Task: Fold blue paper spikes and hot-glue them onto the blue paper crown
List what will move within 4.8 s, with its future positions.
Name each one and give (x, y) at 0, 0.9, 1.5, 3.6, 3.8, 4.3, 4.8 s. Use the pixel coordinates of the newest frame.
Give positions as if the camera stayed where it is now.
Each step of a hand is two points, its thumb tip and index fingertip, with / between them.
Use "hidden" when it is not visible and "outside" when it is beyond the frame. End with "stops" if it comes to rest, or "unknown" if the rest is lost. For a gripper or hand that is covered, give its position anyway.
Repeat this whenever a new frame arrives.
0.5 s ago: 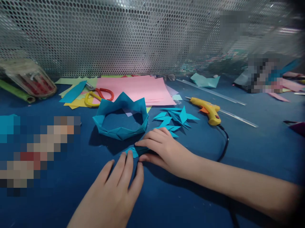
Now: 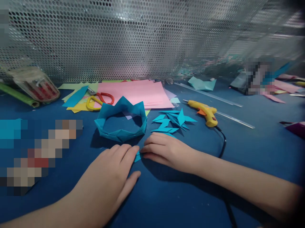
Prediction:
large blue paper spike: (138, 156) (141, 158) (144, 166) (98, 105) (102, 105) (100, 100) (108, 105)
yellow hot glue gun: (204, 111) (204, 111) (204, 111) hidden (205, 111) (204, 88) (173, 121)
left hand: (133, 165)/(140, 150) (136, 160)/(139, 167) (138, 164)/(138, 175) (110, 112)/(107, 124) (115, 113)/(110, 122) (115, 106)/(102, 133) (120, 112)/(105, 132)
right hand: (143, 156)/(140, 154) (144, 162)/(143, 162) (144, 168)/(143, 169) unknown

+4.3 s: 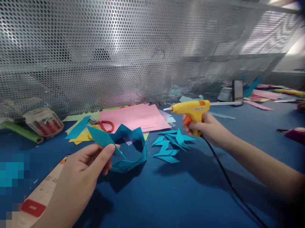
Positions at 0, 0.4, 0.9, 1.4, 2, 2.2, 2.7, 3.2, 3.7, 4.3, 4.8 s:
large blue paper spike: (104, 140) (111, 143) (113, 146) (116, 148) (112, 147) (111, 146) (111, 146) (116, 149) (114, 147) (119, 154) (119, 155)
yellow hot glue gun: (193, 111) (167, 146) (168, 153) (170, 154) (170, 155) (170, 156) (170, 158) (167, 154) (165, 155) (168, 155) (172, 156)
left hand: (117, 144)/(106, 169) (120, 148)/(109, 170) (122, 152)/(112, 172) (123, 154)/(116, 172) (119, 152)/(110, 170) (118, 152)/(106, 172) (117, 151)/(105, 171) (123, 157)/(112, 176) (120, 155)/(110, 174) (127, 160)/(120, 178) (129, 161)/(120, 179)
right hand: (183, 119)/(179, 123) (160, 162)/(164, 162) (164, 158)/(167, 161) (166, 158)/(165, 159) (165, 160)/(164, 160) (165, 161)/(165, 161) (164, 161)/(165, 164) (162, 163)/(173, 171) (161, 168)/(172, 172) (163, 164)/(169, 167) (161, 163)/(162, 163)

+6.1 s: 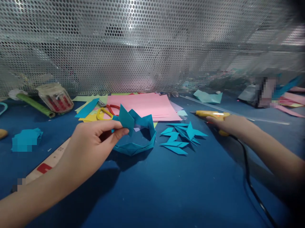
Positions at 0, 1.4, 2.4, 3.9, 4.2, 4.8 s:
large blue paper spike: (127, 121) (130, 126) (135, 131) (135, 132) (135, 133) (135, 136)
yellow hot glue gun: (214, 117) (212, 125) stops
left hand: (127, 130)/(123, 138) (128, 135)/(126, 139) (134, 141)/(130, 147) (130, 147)/(131, 146) (129, 149)/(131, 147) (129, 149)/(133, 149)
right hand: (211, 116)/(215, 113) (134, 145)/(139, 145) (137, 144)/(140, 146) (137, 146)/(136, 146) stops

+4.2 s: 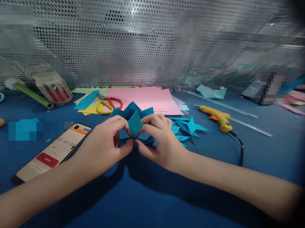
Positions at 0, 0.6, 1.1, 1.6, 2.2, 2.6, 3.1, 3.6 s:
left hand: (129, 139)/(131, 138) (129, 139)/(133, 140) (131, 142)/(132, 144) stops

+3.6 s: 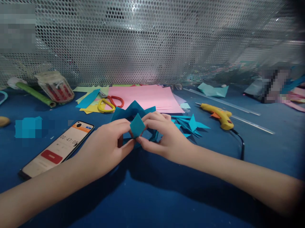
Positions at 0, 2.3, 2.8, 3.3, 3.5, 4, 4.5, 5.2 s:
large blue paper spike: (137, 126) (119, 112) (117, 110) (123, 102) stops
blue paper crown: (134, 124) (131, 117) (136, 113) (140, 113) stops
small blue paper spike: hidden hidden hidden (176, 138) (176, 138) (175, 131) (171, 153) (169, 186)
right hand: (139, 138)/(139, 138) (150, 128)/(149, 128) (149, 129)/(146, 128) (174, 125)/(175, 127) (175, 136)/(173, 131) (171, 133)/(169, 133) (161, 161)/(159, 159) (171, 139)/(161, 124)

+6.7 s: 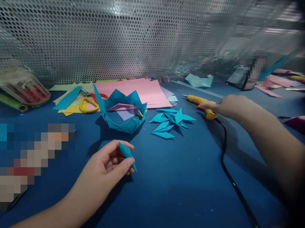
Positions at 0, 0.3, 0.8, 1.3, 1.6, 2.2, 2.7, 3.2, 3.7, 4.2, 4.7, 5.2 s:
yellow hot glue gun: (204, 105) (209, 97) (221, 72) (194, 107) (178, 127) (169, 139) (167, 142) (167, 143) (169, 145) stops
small blue paper spike: (127, 154) (122, 148) (126, 155) (128, 150) (128, 151) (126, 152) (126, 153) (126, 153) (125, 151) stops
left hand: (133, 156)/(132, 151) (126, 142)/(125, 147) (133, 157)/(122, 155) (131, 154)/(127, 151) (132, 154)/(126, 139) (132, 158)/(128, 143) (131, 157)/(128, 145) (132, 156)/(128, 145) (132, 155)/(127, 145) (131, 156)/(126, 144) stops

